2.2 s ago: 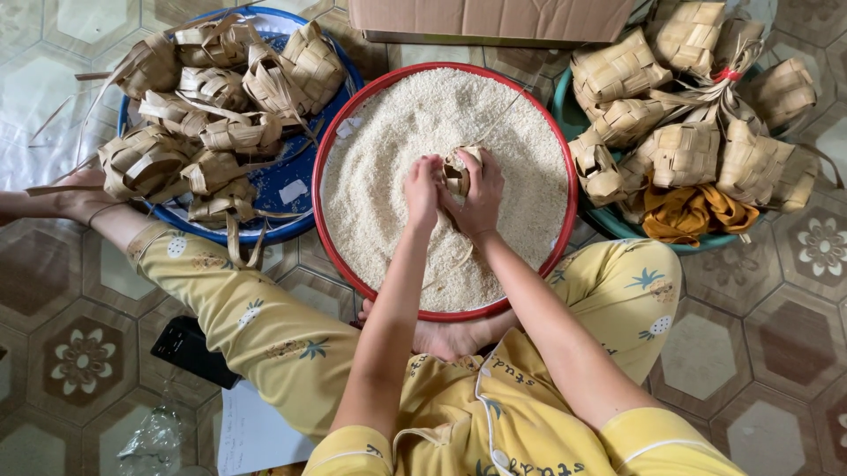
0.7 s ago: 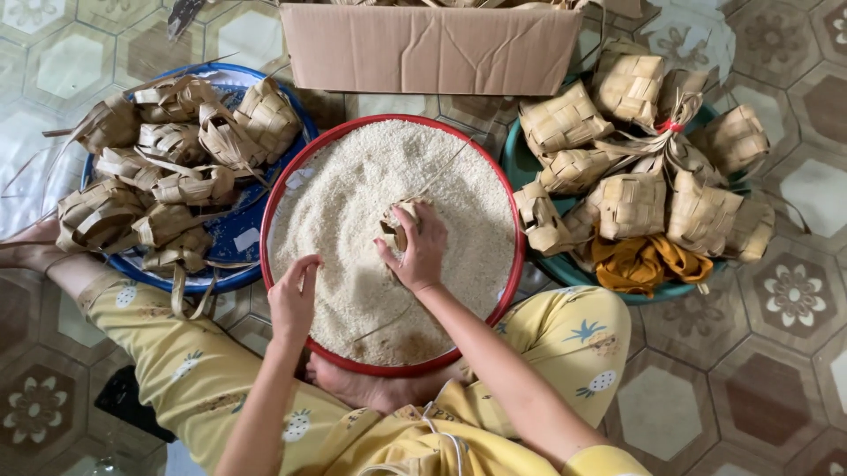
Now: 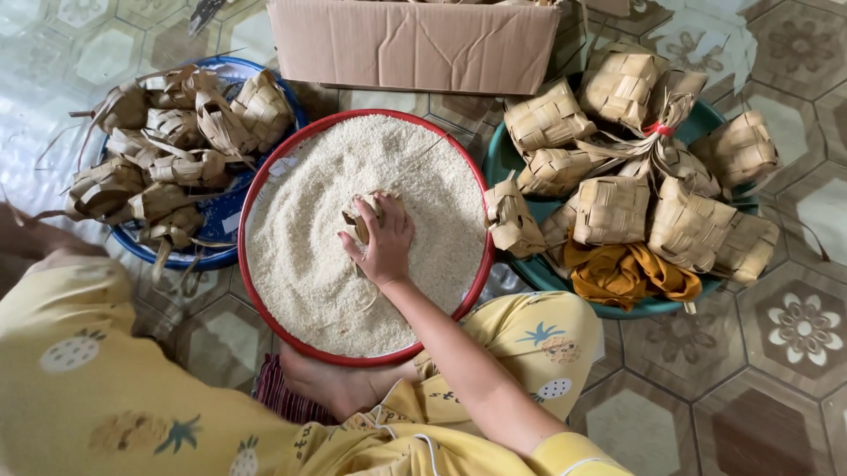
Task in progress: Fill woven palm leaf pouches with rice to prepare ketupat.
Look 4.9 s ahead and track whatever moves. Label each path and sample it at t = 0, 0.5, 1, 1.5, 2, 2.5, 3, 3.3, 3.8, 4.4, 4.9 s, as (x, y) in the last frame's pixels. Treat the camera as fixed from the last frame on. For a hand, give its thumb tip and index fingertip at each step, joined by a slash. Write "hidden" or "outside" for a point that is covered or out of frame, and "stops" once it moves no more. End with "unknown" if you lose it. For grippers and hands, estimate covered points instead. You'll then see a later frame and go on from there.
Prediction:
woven palm leaf pouch: (369, 218) (368, 224) (367, 219) (375, 212) (371, 207) (383, 209) (382, 211) (380, 209) (382, 210) (399, 220) (413, 220)
white sheet of paper: (180, 426) (180, 426) (180, 426) (180, 426) (180, 426) (93, 437) (122, 410) (157, 406) stops
yellow snack packet: hidden hidden hidden hidden outside outside outside outside (172, 461) (151, 461) (118, 440)
right hand: (338, 233)/(357, 199) (337, 237)/(355, 202) (340, 232)/(359, 199) (347, 226)/(367, 191) (351, 217)/(369, 186) (357, 224)/(380, 190) (357, 223)/(381, 188) (361, 218)/(381, 188) (361, 223)/(380, 191) (378, 231)/(399, 200) (386, 233)/(409, 201)

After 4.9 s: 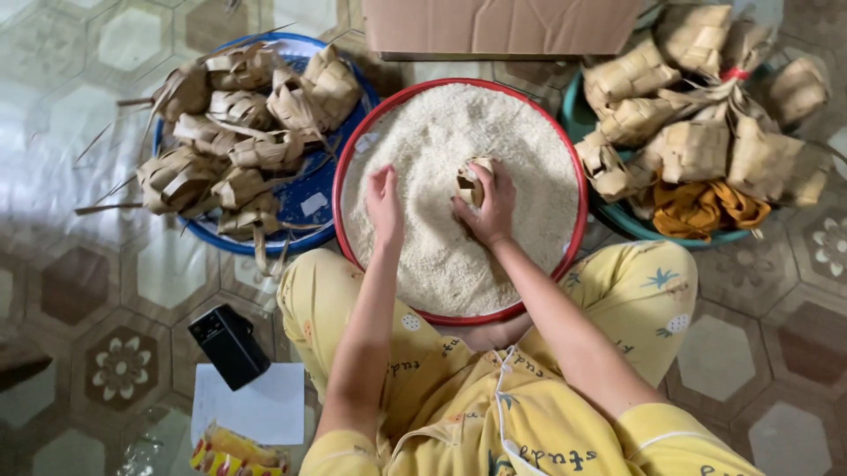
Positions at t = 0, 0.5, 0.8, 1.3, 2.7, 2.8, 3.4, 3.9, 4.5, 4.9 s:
left hand: (392, 175)/(388, 169) (419, 172)/(421, 170) (411, 170)/(419, 169) (441, 120)/(458, 129) (475, 142)/(478, 134) (460, 142)/(463, 135) (429, 152)/(437, 153) (464, 146)/(474, 145) (433, 148)/(442, 150) (463, 141)/(478, 138)
right hand: (450, 199)/(472, 165) (454, 202)/(474, 169) (453, 198)/(473, 166) (457, 189)/(478, 157) (466, 180)/(485, 151) stops

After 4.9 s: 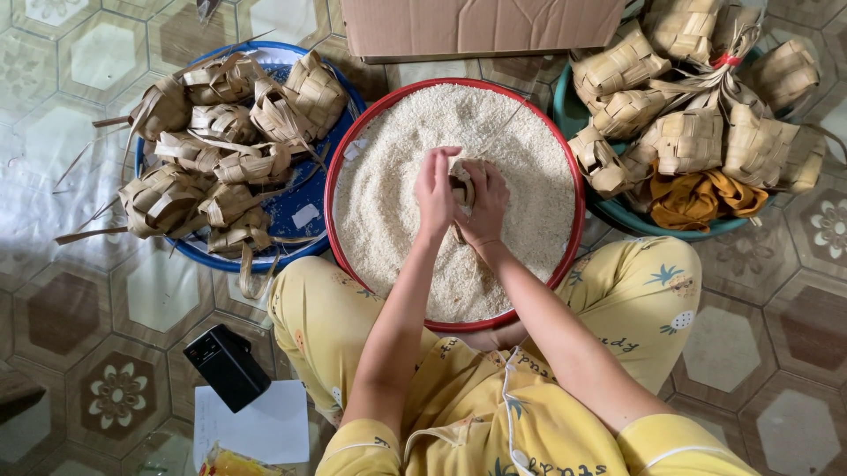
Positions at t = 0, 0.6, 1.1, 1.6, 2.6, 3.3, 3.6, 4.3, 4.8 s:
left hand: (439, 153)/(455, 149) (402, 168)/(412, 168) (447, 158)/(456, 154) (448, 172)/(453, 162) (405, 157)/(417, 157) (426, 165)/(434, 161) (408, 168)/(417, 165) (424, 164)/(434, 162) (405, 169)/(419, 170)

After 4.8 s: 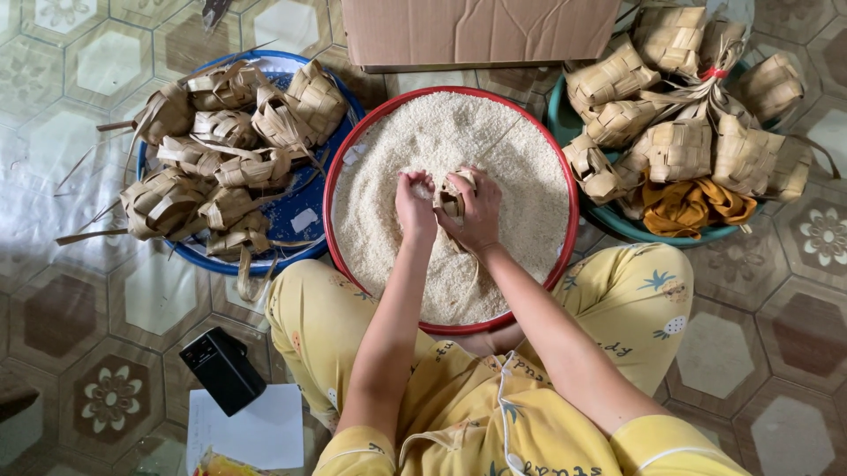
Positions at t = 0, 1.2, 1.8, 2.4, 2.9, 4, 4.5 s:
left hand: (403, 178)/(416, 179) (405, 169)/(418, 172) (427, 176)/(433, 171) (409, 165)/(432, 170) (426, 176)/(434, 171) (429, 169)/(437, 163) (405, 182)/(414, 186)

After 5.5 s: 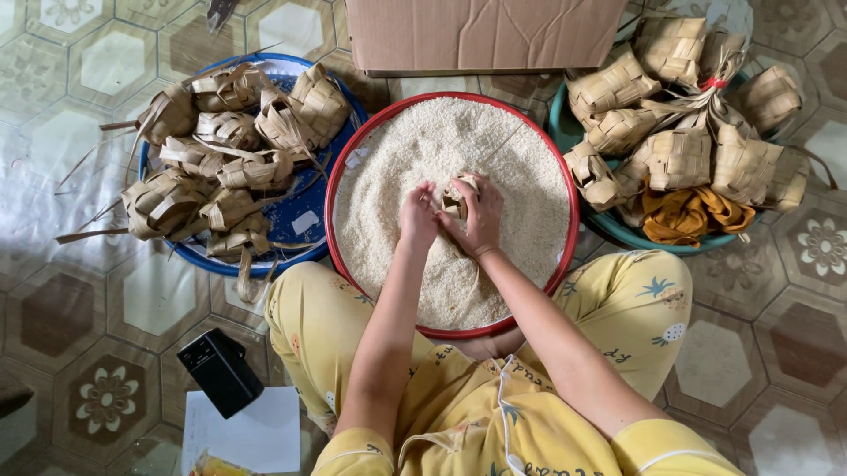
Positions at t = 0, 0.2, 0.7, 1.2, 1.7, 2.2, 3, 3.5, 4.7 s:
left hand: (420, 187)/(427, 180) (410, 175)/(416, 174) (443, 168)/(456, 167) (471, 200)/(467, 183) (458, 188)/(460, 182) (428, 188)/(432, 184) (436, 176)/(444, 180) (409, 187)/(418, 184) (416, 169)/(425, 171)

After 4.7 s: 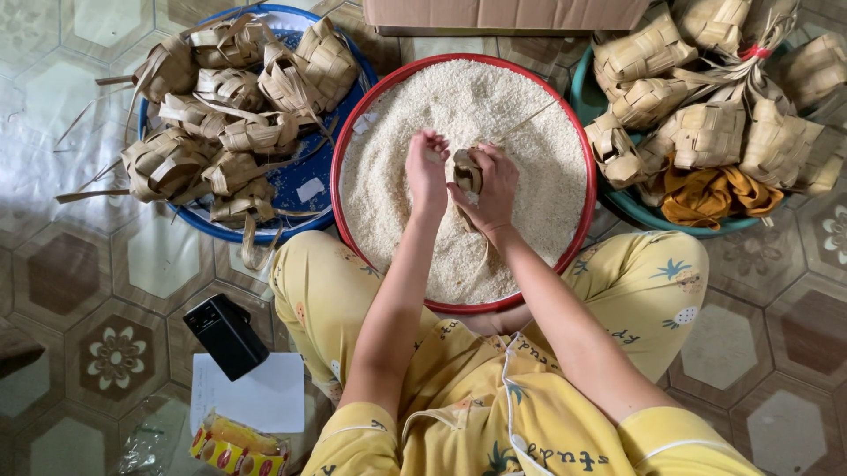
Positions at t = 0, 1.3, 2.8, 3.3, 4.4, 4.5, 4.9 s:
left hand: (424, 135)/(433, 137) (410, 151)/(427, 159) (422, 136)/(443, 135) (427, 136)/(443, 134) (442, 130)/(463, 128) (425, 134)/(440, 128) (414, 153)/(423, 147)

